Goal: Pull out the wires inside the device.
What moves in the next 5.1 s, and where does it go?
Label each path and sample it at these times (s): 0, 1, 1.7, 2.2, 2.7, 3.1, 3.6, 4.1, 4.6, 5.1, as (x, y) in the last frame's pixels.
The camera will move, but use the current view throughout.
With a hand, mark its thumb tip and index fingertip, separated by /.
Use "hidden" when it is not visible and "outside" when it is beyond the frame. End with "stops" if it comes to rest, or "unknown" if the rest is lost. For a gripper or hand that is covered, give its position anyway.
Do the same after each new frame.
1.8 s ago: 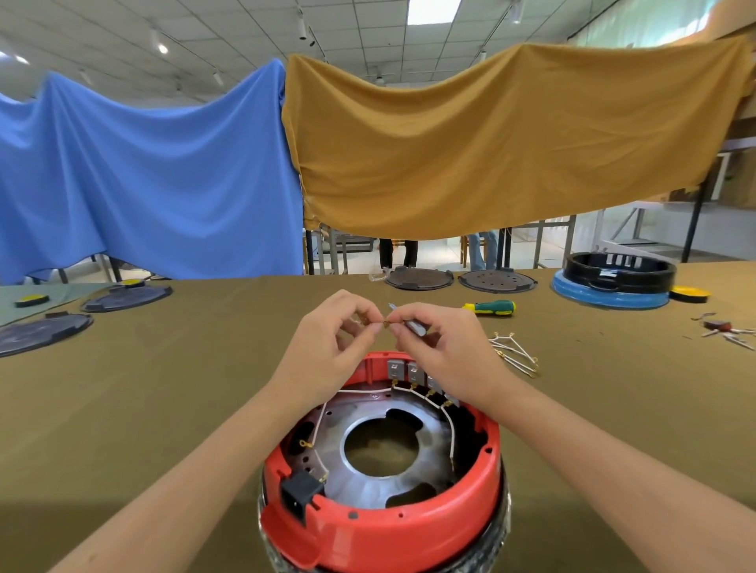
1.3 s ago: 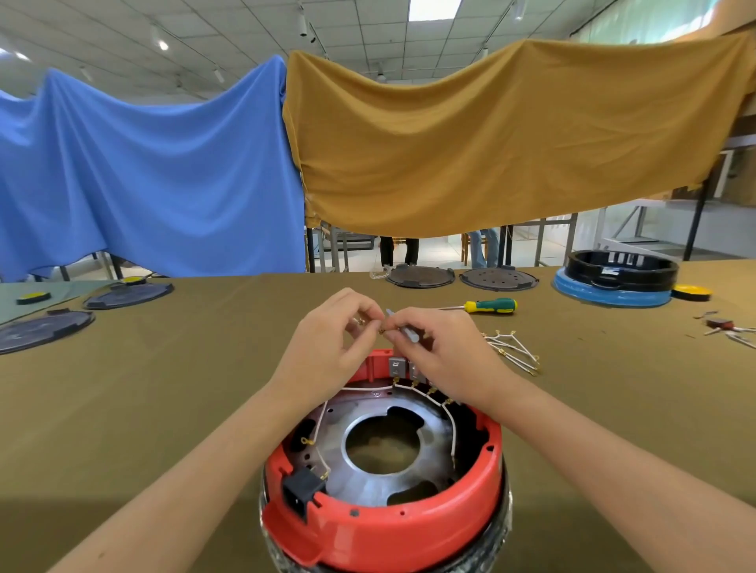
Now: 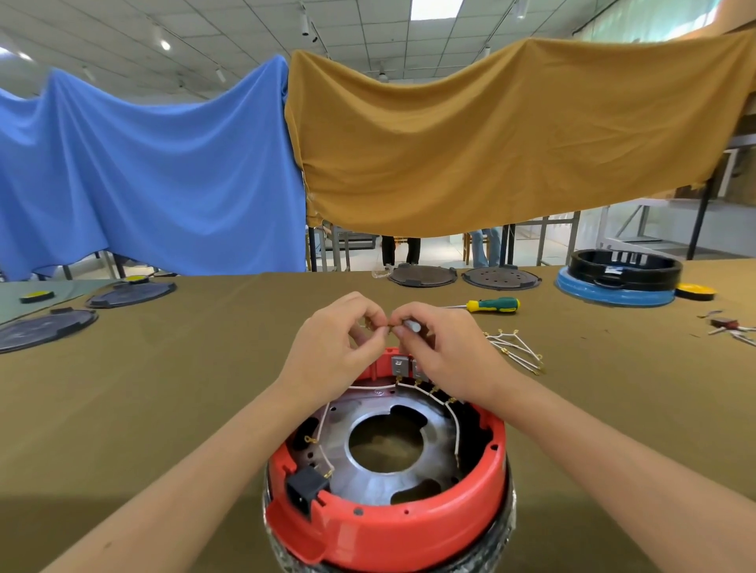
round red appliance base: (387, 463) (387, 463) (387, 463) (396, 448) (403, 445) (403, 445) (403, 445) (399, 449) (391, 460) (391, 460)
slim grey metal tool: (411, 325) (417, 322) (487, 306) (564, 335) (447, 319) (424, 324) (404, 342) (426, 338) (419, 323) (415, 327)
short white wire: hidden (392, 332) (440, 300) hidden hidden hidden hidden hidden hidden hidden
left hand: (381, 329)/(383, 329) (385, 323)/(388, 329) (345, 347)/(348, 319) (338, 346)/(349, 359) (402, 342)/(405, 331) (384, 333)/(386, 335) (380, 337)/(385, 336) (337, 360)/(354, 354) (369, 379)/(369, 370) (382, 382)/(384, 384)
right hand: (398, 326)/(389, 327) (400, 324)/(402, 331) (466, 304)/(464, 304) (546, 329)/(541, 319) (447, 310)/(443, 319) (424, 324)/(413, 323) (414, 342)/(404, 350) (438, 346)/(431, 341) (400, 320)/(411, 331) (397, 312)/(414, 329)

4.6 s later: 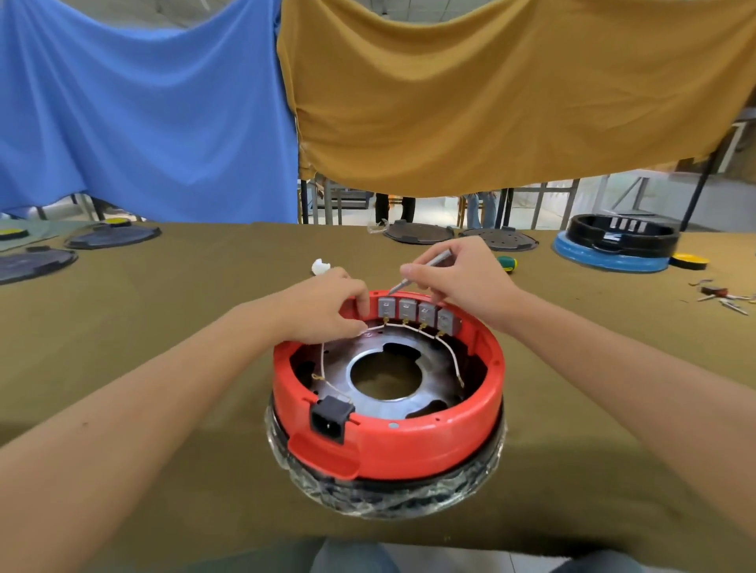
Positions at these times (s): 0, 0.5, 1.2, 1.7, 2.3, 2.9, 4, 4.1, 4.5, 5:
slim grey metal tool: (421, 271) (416, 275) (407, 285) (400, 280) stops
left hand: (366, 326)/(366, 317) (378, 330)/(381, 331) (385, 329)/(385, 331) (382, 329)/(384, 331) (384, 329)/(387, 332) (381, 331)/(386, 334) (380, 331)/(384, 334) (380, 330)/(384, 332) (380, 331)/(385, 334) (383, 328)/(377, 325)
right hand: (401, 266)/(412, 279) (398, 259)/(414, 278) (385, 272)/(403, 288) (384, 259)/(402, 281) (387, 261)/(402, 280) (386, 262)/(399, 281) (383, 263)/(397, 281) (387, 262)/(399, 281) (387, 260)/(400, 281) (391, 255)/(405, 278)

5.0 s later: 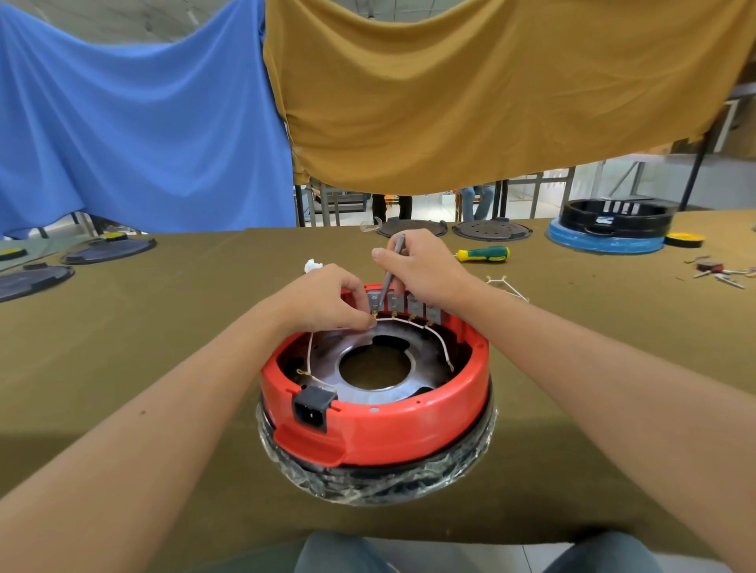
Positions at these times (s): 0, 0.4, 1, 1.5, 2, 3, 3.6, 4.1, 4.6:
round red appliance base: (376, 393) (376, 393) (389, 382) (384, 395) stops
slim grey metal tool: (391, 269) (394, 265) (403, 258) (397, 273) stops
left hand: (371, 321)/(365, 318) (347, 293)/(363, 285) (369, 316)/(368, 305) (373, 319)/(372, 320) (373, 318)/(375, 319) stops
right hand: (376, 248)/(391, 269) (377, 244)/(389, 265) (387, 238)/(399, 261) (378, 251)/(392, 274) (374, 270)/(393, 283) (376, 259)/(390, 276) stops

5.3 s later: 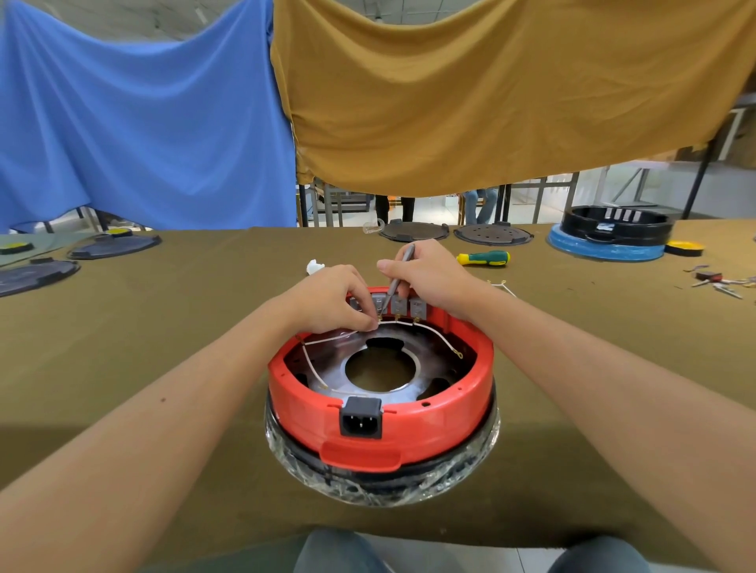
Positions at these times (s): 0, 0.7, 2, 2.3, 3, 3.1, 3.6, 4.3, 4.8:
left hand: (375, 322)/(378, 323) (375, 322)/(377, 323) (374, 324)/(376, 325) (373, 324)/(375, 326) (374, 326)/(375, 327) (375, 322)/(373, 325) (367, 305)/(378, 287) (376, 331)/(372, 324) (377, 328)/(378, 326)
right hand: (378, 261)/(391, 277) (371, 272)/(391, 287) (376, 259)/(391, 278) (378, 258)/(389, 279) (377, 259)/(393, 278) (378, 258)/(393, 277) (387, 242)/(393, 275) (384, 254)/(403, 281) (374, 268)/(390, 290)

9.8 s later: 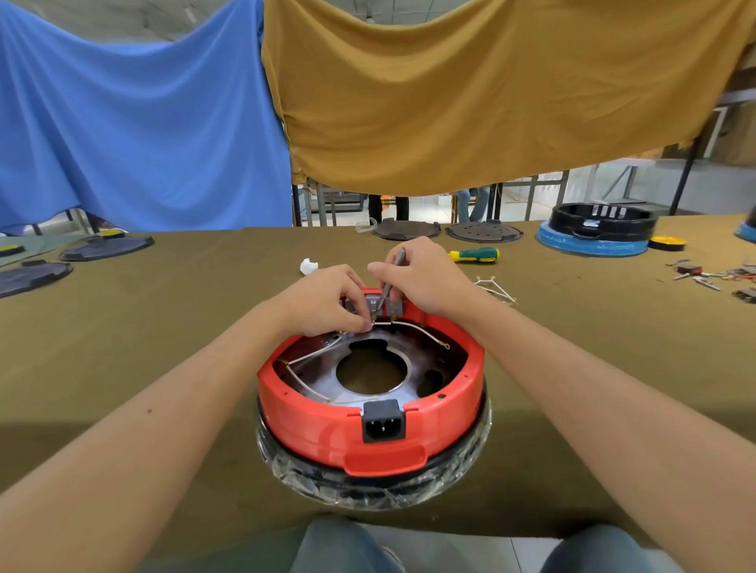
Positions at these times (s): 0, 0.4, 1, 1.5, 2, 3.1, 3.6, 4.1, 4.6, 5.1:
slim grey metal tool: (390, 281) (389, 283) (389, 282) (386, 284) (387, 280) (385, 285) (384, 293) (380, 298) (383, 293) (387, 295)
right hand: (371, 263)/(382, 286) (371, 261)/(385, 287) (370, 260)/(382, 284) (368, 261)/(382, 286) (367, 261)/(381, 283) (369, 293)/(376, 293) (381, 283)/(393, 287) (375, 284)/(393, 292) (380, 281)/(390, 282) (381, 279)/(397, 286)

